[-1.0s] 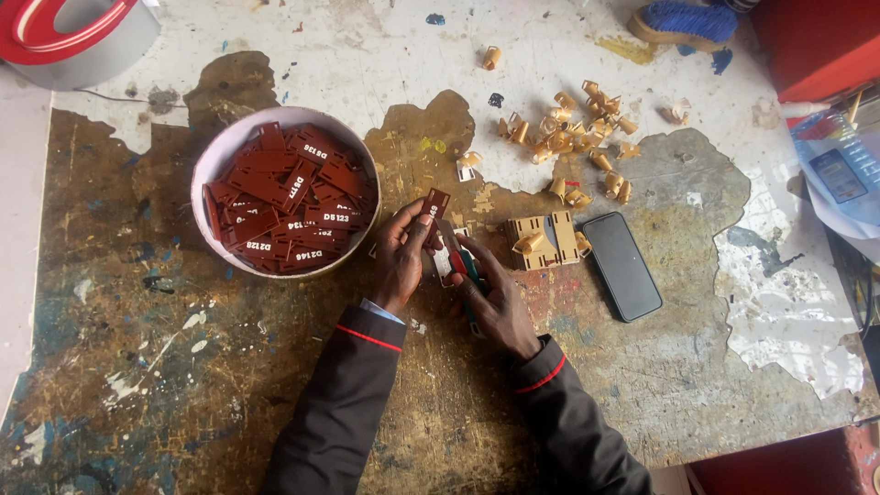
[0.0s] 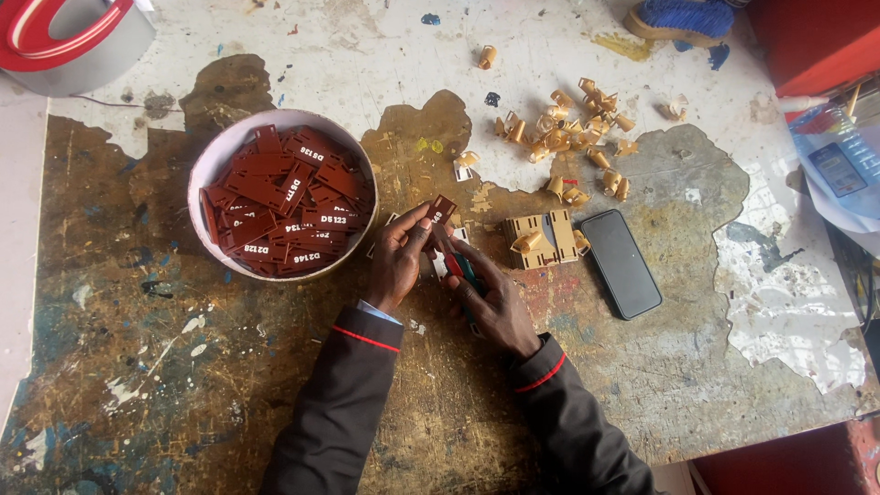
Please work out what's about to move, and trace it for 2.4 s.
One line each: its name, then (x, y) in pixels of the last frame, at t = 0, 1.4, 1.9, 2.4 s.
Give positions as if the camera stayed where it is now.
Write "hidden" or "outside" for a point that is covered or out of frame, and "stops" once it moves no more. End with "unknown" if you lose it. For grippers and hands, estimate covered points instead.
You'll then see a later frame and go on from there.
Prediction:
brown numbered plastic tag: (437, 216) (414, 212) (403, 224) (406, 228)

